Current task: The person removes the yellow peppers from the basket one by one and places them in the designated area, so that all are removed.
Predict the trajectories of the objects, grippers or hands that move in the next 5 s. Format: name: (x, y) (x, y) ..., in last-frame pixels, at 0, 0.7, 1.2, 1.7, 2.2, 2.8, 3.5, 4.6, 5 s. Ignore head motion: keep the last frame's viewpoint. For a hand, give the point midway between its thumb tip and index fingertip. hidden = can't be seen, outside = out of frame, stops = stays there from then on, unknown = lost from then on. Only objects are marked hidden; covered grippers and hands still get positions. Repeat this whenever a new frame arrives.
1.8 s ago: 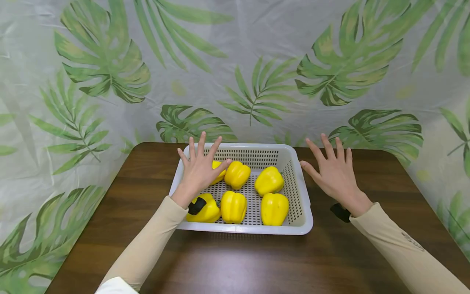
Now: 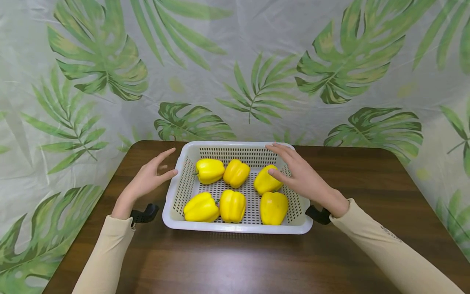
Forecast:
yellow bell pepper: (233, 207) (233, 207) (233, 207) (233, 207) (233, 207) (232, 207) (236, 198) (255, 177) (265, 172)
left hand: (180, 159) (189, 168) stops
right hand: (271, 160) (251, 169) (244, 176) (238, 185) (235, 194) (231, 197) (237, 188) (261, 166) (271, 161)

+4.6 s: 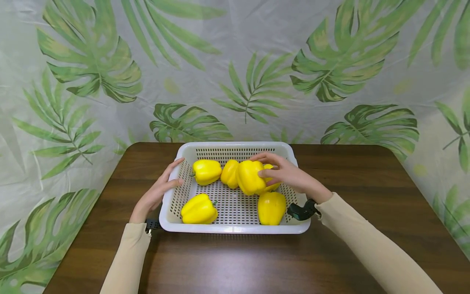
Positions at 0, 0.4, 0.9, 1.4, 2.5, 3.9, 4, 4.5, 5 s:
yellow bell pepper: (252, 177) (261, 172) (274, 166) (287, 160) (308, 155) (314, 166) (314, 166) (312, 170) (310, 170)
right hand: (257, 166) (267, 161) (283, 156) (297, 149) (319, 145) (323, 157) (322, 157) (320, 160) (317, 161)

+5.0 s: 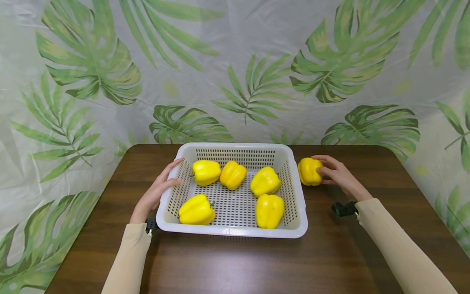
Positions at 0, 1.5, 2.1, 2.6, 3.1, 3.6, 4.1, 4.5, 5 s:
right hand: (317, 162) (321, 154) (306, 149) (287, 147) (266, 154) (251, 162) (242, 168) (238, 168) (237, 168)

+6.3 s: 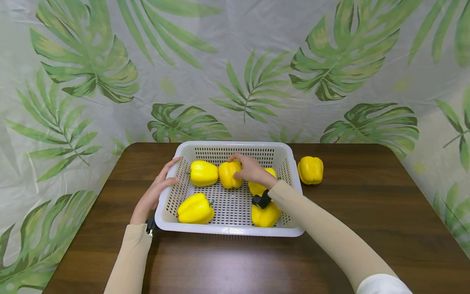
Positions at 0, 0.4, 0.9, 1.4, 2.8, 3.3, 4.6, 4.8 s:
yellow bell pepper: (231, 175) (230, 174) (231, 169) (240, 165) (271, 161) (283, 159) (315, 159) (320, 160)
right hand: (234, 169) (233, 167) (234, 161) (243, 157) (278, 151) (291, 150) (324, 149) (329, 150)

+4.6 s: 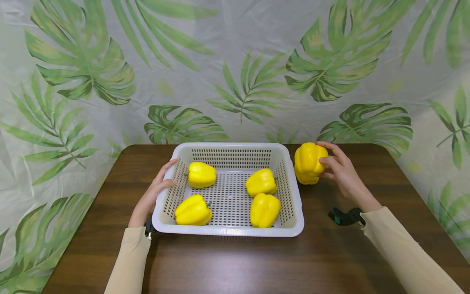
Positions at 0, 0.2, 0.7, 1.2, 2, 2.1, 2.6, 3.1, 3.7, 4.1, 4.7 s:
yellow bell pepper: (311, 159) (316, 160) (329, 165) (337, 168) (340, 169) (340, 170) (335, 171) stops
right hand: (320, 149) (325, 150) (337, 155) (346, 159) (349, 160) (349, 160) (342, 161) (340, 162) (341, 162) (345, 159) (340, 155)

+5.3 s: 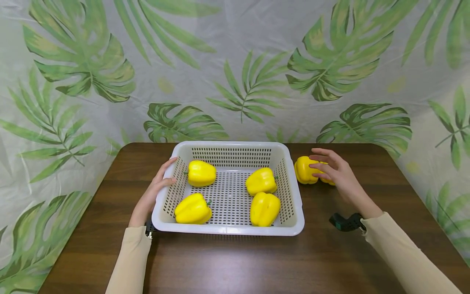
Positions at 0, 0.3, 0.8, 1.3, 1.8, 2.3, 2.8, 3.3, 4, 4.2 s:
yellow bell pepper: (265, 209) (265, 209) (265, 209) (265, 209) (265, 209) (260, 208) (259, 209) (256, 209) (252, 210) (252, 208)
right hand: (316, 156) (304, 161) (290, 167) (278, 179) (269, 190) (262, 195) (260, 200) (256, 203) (251, 206) (250, 203)

